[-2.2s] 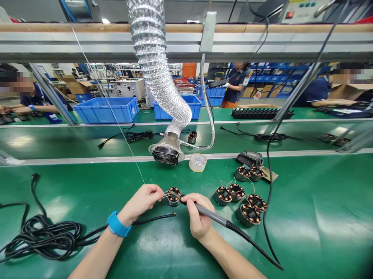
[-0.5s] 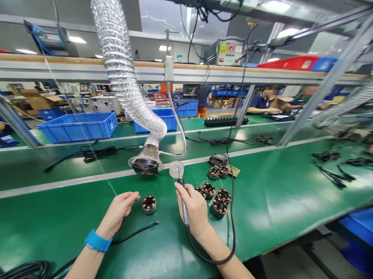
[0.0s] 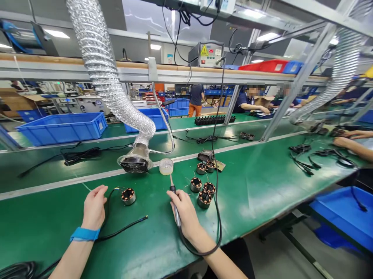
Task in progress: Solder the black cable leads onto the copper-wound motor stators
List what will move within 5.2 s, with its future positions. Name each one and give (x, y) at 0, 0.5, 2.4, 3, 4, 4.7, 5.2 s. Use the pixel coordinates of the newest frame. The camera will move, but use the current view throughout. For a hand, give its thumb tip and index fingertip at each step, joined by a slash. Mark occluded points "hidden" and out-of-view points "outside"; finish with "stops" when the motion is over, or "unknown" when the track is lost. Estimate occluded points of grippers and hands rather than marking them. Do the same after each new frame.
soldering iron: (175, 203) (167, 211) (155, 192) (157, 201) (162, 196) (150, 192) (152, 191)
copper-wound motor stator: (128, 196) (124, 195) (127, 182) stops
copper-wound motor stator: (173, 197) (160, 209) (152, 198) (150, 205) (156, 198) (145, 194) (148, 194)
thin solder wire: (76, 174) (88, 156) (88, 156) (91, 151) (94, 151) (81, 150) (85, 154)
left hand: (108, 184)/(106, 185) (132, 196)/(135, 192) (137, 196)/(141, 200) (140, 195)/(140, 203) (136, 199)/(135, 203) (137, 196)/(139, 200) (138, 198)/(137, 194)
right hand: (176, 203)/(166, 192) (157, 212)/(159, 196) (148, 201)/(146, 191) (151, 211)/(145, 195) (155, 202)/(152, 187) (139, 192)/(139, 184) (137, 195)/(142, 184)

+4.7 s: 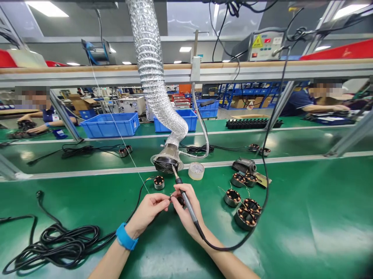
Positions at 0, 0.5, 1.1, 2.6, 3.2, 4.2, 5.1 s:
soldering iron: (186, 199) (187, 198) (186, 198) (176, 208) (180, 205) hidden (201, 200)
copper-wound motor stator: (179, 199) (181, 200) (180, 202) hidden (173, 206) (180, 202) (180, 202)
thin solder wire: (126, 147) (128, 151) (129, 152) (132, 153) (131, 152) (130, 148) (131, 149)
left hand: (172, 201)/(173, 204) (172, 202)/(170, 197) (174, 203)/(171, 198) (175, 210)/(181, 206) (170, 206)/(172, 208) (169, 192)/(168, 197) (170, 193)/(168, 196)
right hand: (175, 196)/(175, 188) (172, 199)/(176, 188) (174, 200)/(177, 188) (168, 208)/(164, 199) (171, 202)/(170, 194) unknown

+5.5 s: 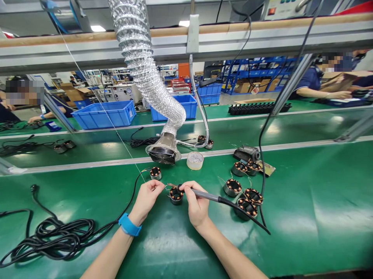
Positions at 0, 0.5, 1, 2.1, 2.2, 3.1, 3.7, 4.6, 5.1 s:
soldering iron: (199, 193) (196, 193) (197, 194) (192, 194) (189, 193) (174, 195) (198, 198) stops
right hand: (186, 186)/(180, 190) (184, 187)/(178, 192) (185, 186)/(179, 191) (181, 185)/(175, 186) (178, 185)/(172, 183) (171, 191)/(162, 182) (188, 188)/(179, 195) (187, 186)/(179, 192) (186, 186)/(177, 193)

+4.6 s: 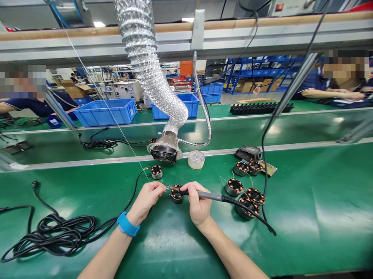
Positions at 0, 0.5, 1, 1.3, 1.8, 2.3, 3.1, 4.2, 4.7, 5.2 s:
soldering iron: (201, 195) (200, 194) (202, 194) (197, 194) (179, 191) (175, 194) (181, 196) (190, 190) (205, 204) (202, 203)
left hand: (167, 188)/(165, 192) (168, 187)/(166, 192) (168, 187)/(165, 191) (168, 187)/(166, 191) (168, 186)/(166, 192) (171, 192)/(169, 193) (168, 189)/(164, 195) (170, 196)/(166, 202) stops
right hand: (190, 185)/(181, 191) (188, 184)/(180, 192) (191, 185)/(181, 190) (186, 184)/(178, 186) (173, 188)/(167, 176) (173, 192)/(163, 180) (174, 196)/(169, 182) (179, 194)/(178, 173) (189, 192)/(183, 200) (187, 192)/(182, 199)

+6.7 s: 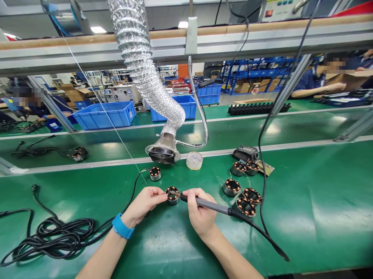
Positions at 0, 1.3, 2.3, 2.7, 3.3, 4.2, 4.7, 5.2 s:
soldering iron: (204, 203) (203, 203) (202, 198) (201, 200) (195, 194) hidden hidden (180, 191)
copper-wound motor stator: (172, 195) (172, 195) (172, 195) (170, 191) (143, 163) (83, 150) stops
bundle of black power cables: (59, 236) (59, 236) (59, 236) (59, 236) (59, 236) (66, 168) (68, 143) (81, 143)
thin solder wire: (121, 139) (120, 140) (110, 151) (143, 142) (143, 142) hidden hidden hidden
left hand: (170, 195)/(163, 200) (165, 188)/(162, 194) (160, 184)/(158, 182) (168, 196)/(168, 187) (147, 169)/(146, 162) unknown
right hand: (191, 190)/(183, 196) (190, 190)/(183, 194) (194, 184)/(191, 175) (193, 185)/(189, 176) (188, 188)/(184, 179) unknown

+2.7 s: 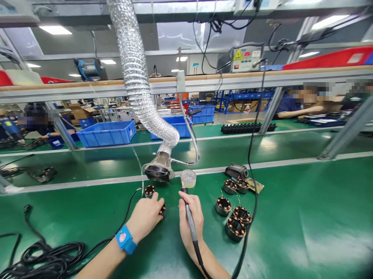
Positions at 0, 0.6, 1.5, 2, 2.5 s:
soldering iron: (189, 217) (184, 210) hidden hidden (170, 208)
copper-wound motor stator: (161, 208) (138, 181) (92, 170) stops
bundle of black power cables: (50, 260) (50, 260) (65, 184) (70, 161) (82, 161)
left hand: (160, 214)/(161, 206) (141, 187)/(141, 180) unknown

